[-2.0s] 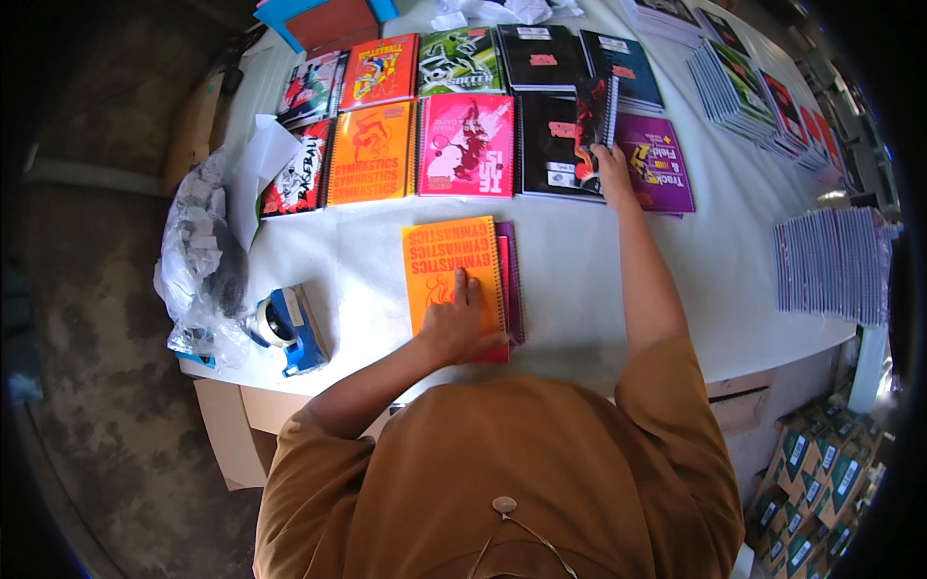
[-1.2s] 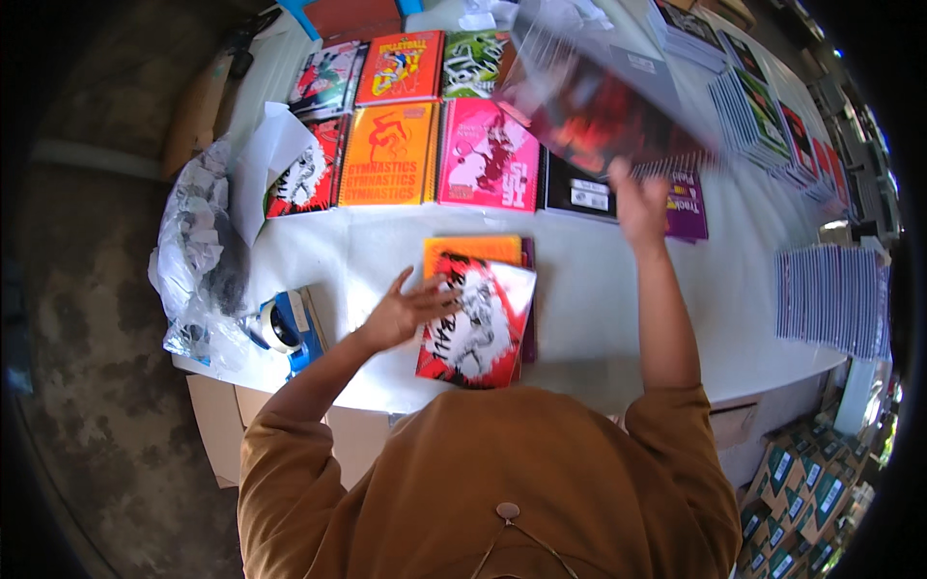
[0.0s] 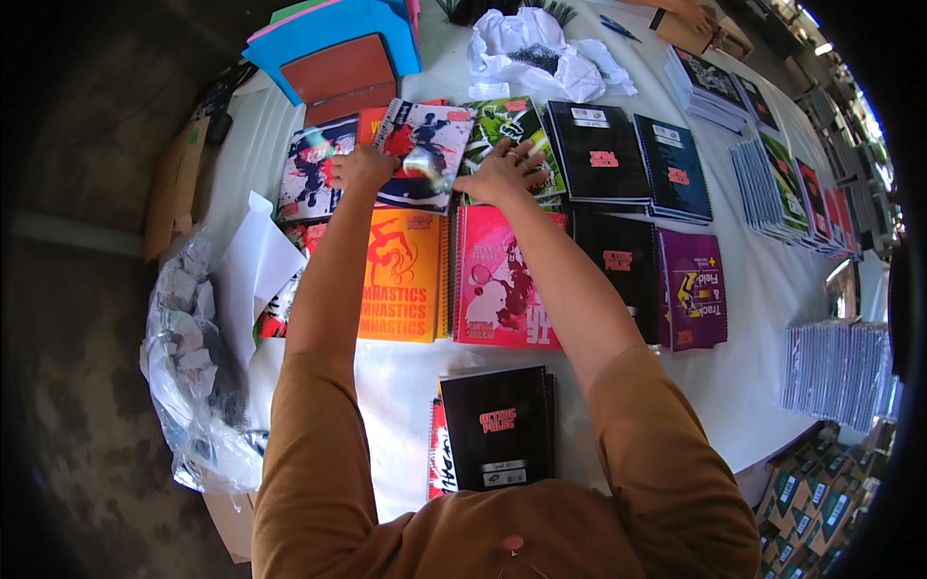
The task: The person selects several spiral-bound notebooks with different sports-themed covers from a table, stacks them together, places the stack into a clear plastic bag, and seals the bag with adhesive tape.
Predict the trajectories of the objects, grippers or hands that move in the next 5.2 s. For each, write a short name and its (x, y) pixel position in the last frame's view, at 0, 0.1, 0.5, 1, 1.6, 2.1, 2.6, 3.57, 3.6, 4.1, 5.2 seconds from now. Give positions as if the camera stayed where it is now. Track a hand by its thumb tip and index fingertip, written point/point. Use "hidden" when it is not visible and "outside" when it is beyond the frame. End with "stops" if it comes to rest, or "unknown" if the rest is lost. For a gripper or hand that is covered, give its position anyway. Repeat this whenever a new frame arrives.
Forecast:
stack of spiral notebooks: (495, 431) (495, 431) (495, 431) (495, 431) (495, 431) (495, 431) (495, 431) (518, 510) (523, 507) (517, 490) (504, 443)
white and navy karate notebook: (422, 151) (405, 150) (420, 429) (366, 454) (482, 441) (482, 441) hidden hidden hidden hidden hidden
green soccer notebook: (510, 145) (500, 144) (672, 209) (501, 439) (540, 416) (540, 416) hidden hidden hidden hidden hidden
black spiral notebook: (598, 151) (598, 151) (598, 151) (598, 151) (598, 146) (462, 437) (491, 459) hidden hidden hidden hidden
dark blue spiral notebook: (672, 168) (672, 168) (672, 168) (672, 168) (672, 168) (672, 168) (626, 247) hidden hidden hidden (504, 444)
left hand: (392, 156)/(357, 160) (381, 156)/(354, 146) (409, 435)/(399, 422) (353, 492)/(349, 478) (412, 455)/(372, 442) (465, 538)/(440, 497) (436, 461)/(433, 415) (485, 553)/(442, 471) (494, 552)/(453, 474) (491, 525)/(459, 463) (463, 458)/(445, 420)
right hand: (453, 183)/(514, 141) (455, 151)/(478, 140) (669, 234)/(675, 200) (547, 411)/(520, 412) (624, 170)/(618, 158) (641, 202)/(635, 167) (627, 291)/(629, 279) (538, 543)/(586, 472) (536, 539)/(588, 468) (538, 528)/(582, 457) (547, 441)/(566, 403)

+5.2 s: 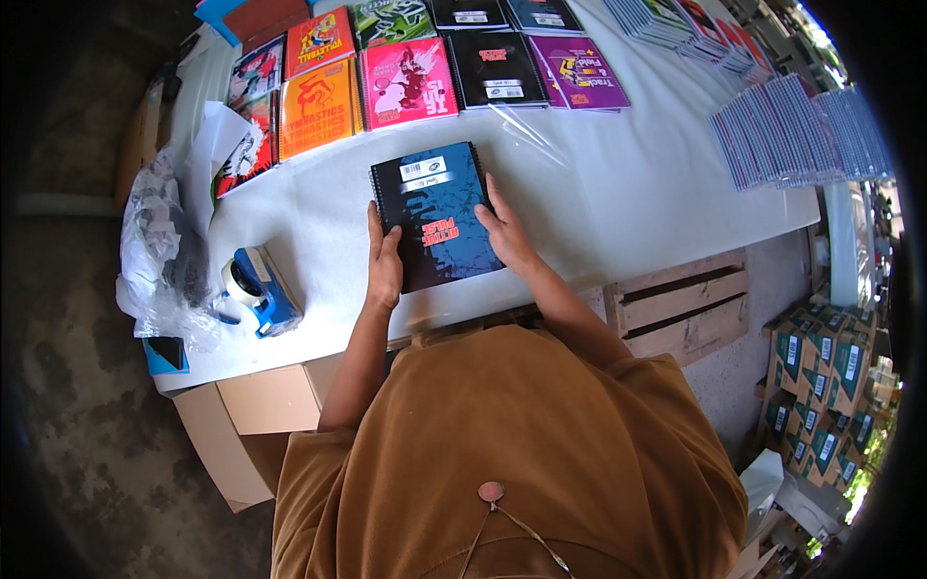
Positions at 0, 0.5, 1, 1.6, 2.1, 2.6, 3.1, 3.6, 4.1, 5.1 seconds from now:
clear plastic wrap: (452, 232) (443, 231) (446, 219) (447, 229) (440, 229) (434, 225) (441, 233) stops
left hand: (397, 229)/(376, 202) (340, 242)/(322, 236) (341, 231)/(324, 219) (339, 265)/(338, 272) (458, 256)/(451, 257) (444, 128)/(423, 90) (418, 210)/(400, 178) (503, 338)/(478, 285) (437, 347)/(434, 334) (291, 361)/(300, 357)
right hand: (477, 203)/(489, 175) (544, 190)/(551, 173) (553, 150)/(558, 148) (548, 179)/(545, 177) (463, 228)/(467, 234) (431, 235)/(442, 233) (428, 235)/(436, 235) (434, 244)/(437, 244) (449, 239)/(436, 246) (437, 239)/(417, 185)

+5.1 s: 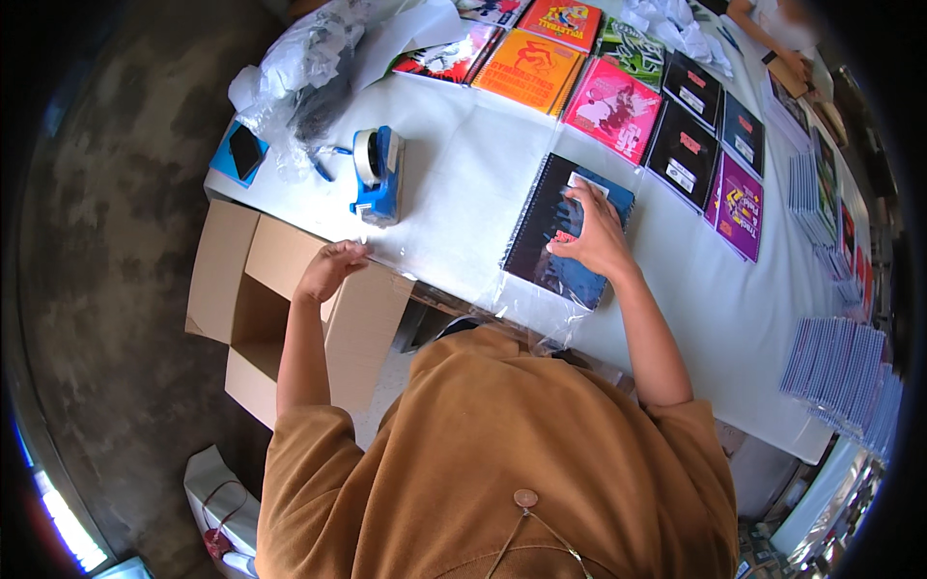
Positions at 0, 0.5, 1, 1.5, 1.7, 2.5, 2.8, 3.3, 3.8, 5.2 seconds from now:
stack of spiral notebooks: (568, 232) (565, 231) (589, 210) (588, 186) stops
clear plastic wrap: (562, 246) (553, 246) (584, 204) (586, 183) (587, 175) (582, 184) (578, 181) (580, 189) (588, 191) (598, 161)
left hand: (354, 247)/(364, 249) (554, 226)/(516, 212) (553, 183)/(535, 138) (557, 194)/(555, 166) (600, 215)/(594, 173) (602, 161)/(603, 152) (571, 208)/(586, 214) (361, 193)/(366, 205) (362, 147)/(379, 156) (575, 88)/(546, 89)
right hand: (555, 246)/(572, 193) (547, 248)/(581, 173) (627, 228)/(662, 194) (635, 180)/(668, 170) (628, 180)/(662, 168) (587, 201)/(594, 171) (595, 205)/(594, 193) (594, 208)/(594, 210) (598, 205)/(598, 212) (702, 94)/(685, 97)

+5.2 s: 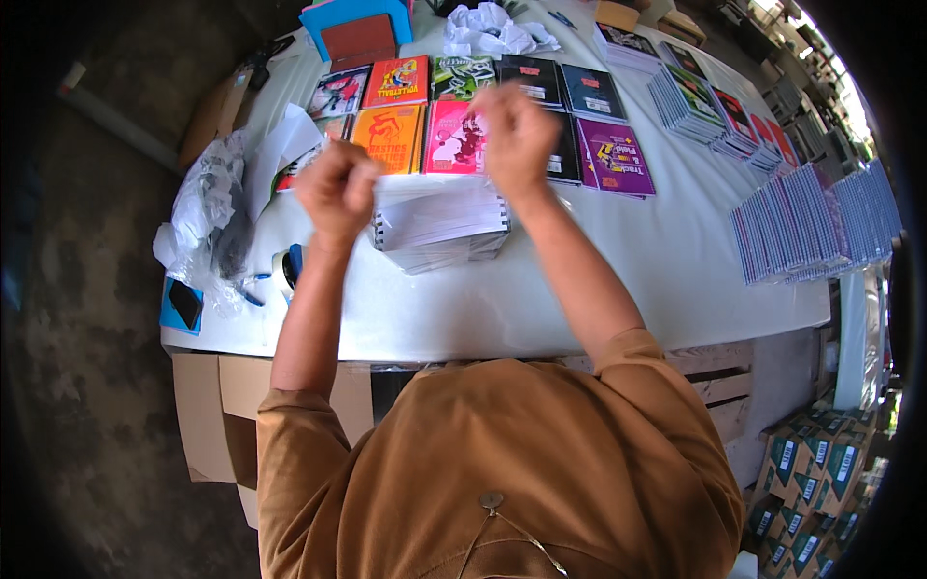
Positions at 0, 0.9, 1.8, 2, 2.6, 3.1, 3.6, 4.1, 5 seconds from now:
clear plastic wrap: (439, 195) (449, 212) (444, 207) (445, 212) (437, 207) (447, 194) (439, 207) (446, 208) (437, 216)
left hand: (381, 152)/(364, 164) (267, 169)/(260, 166) (400, 196)/(369, 173) (266, 139)/(281, 126) (359, 213)/(336, 182) (449, 234)/(441, 211) (407, 177)/(401, 137) (438, 200)/(445, 190) (290, 315)/(305, 314)
right hand: (480, 93)/(474, 103) (434, 327)/(418, 296) (469, 215)/(527, 152) (464, 259)/(528, 198) (419, 277)/(417, 226) (491, 185)/(528, 146) (442, 239)/(429, 214) (449, 237)/(436, 216) (465, 220)/(458, 226)

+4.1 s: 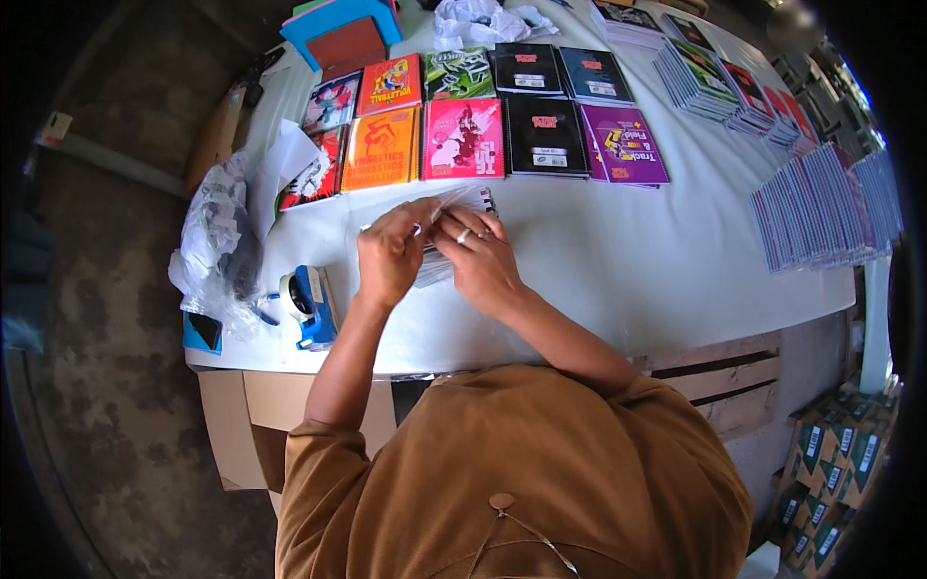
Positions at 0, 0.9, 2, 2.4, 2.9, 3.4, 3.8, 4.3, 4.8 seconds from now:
stack of spiral notebooks: (435, 232) (431, 233) (419, 240) (662, 149) (858, 190) (854, 192) (851, 180) (851, 180) hidden
clear plastic wrap: (437, 224) (430, 233) (419, 239) (667, 149) (859, 189) (854, 192) (853, 178) hidden hidden
purple track and field notebook: (624, 145) (624, 145) (624, 145) (624, 145) (624, 145) (624, 145) (624, 145) (664, 128) (523, 294)
black basketball notebook: (545, 136) (545, 136) (545, 136) (545, 136) (545, 136) (545, 136) (545, 136) (541, 137) (461, 273)
left hand: (426, 220)/(432, 209) (301, 337)/(316, 333) (423, 283)/(409, 302) (388, 274)/(368, 252) (431, 282)/(414, 258) (446, 298)/(435, 273) (505, 217)/(503, 197) (558, 131)/(544, 129) (416, 270)/(441, 252)
right hand: (445, 254)/(429, 234) (459, 235)/(451, 243) (430, 260)/(411, 219) (697, 174)/(703, 107) unknown

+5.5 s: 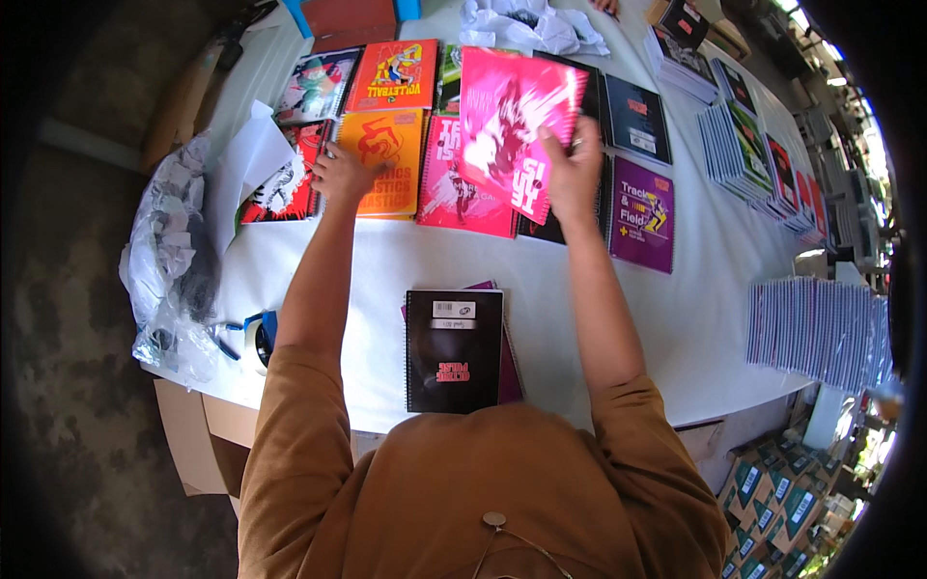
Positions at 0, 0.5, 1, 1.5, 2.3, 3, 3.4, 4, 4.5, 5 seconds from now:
pink tennis notebook: (519, 130) (490, 340) (504, 341) (506, 347) hidden hidden hidden hidden hidden hidden
orange gymnastics notebook: (380, 162) (430, 316) (450, 342) (453, 289) hidden hidden hidden hidden hidden hidden
red and white baseball notebook: (285, 175) (285, 175) (287, 171) (454, 353) (432, 362) (432, 362) (432, 362) hidden hidden hidden
orange volleyball notebook: (394, 75) (394, 75) (394, 75) (394, 75) (399, 75) (469, 70) (439, 370) stops
green soccer notebook: (450, 80) (450, 80) (450, 80) (450, 80) (488, 71) (604, 73) (561, 289) (533, 326) (511, 329) (511, 329)
white and navy karate notebook: (316, 87) (316, 87) (316, 87) (316, 87) (322, 79) (389, 85) (373, 273) (485, 365) (462, 351) (460, 345)
left hand: (369, 160)/(332, 152) (399, 311)/(379, 315) (306, 176)/(286, 176) (397, 344)/(425, 337) (382, 76)/(372, 57) (365, 127)/(369, 107) (340, 323)/(345, 313) (426, 368)/(448, 370) (394, 361)/(420, 349) (453, 374)/(449, 349)
right hand: (541, 127)/(556, 119) (491, 319)/(505, 312) (496, 320)/(513, 307) (521, 284)/(518, 282) (517, 91)/(538, 78) (631, 87)/(646, 88) (601, 292)/(574, 272) (533, 337)/(530, 340) (503, 363)/(515, 365) (635, 166)/(641, 171)

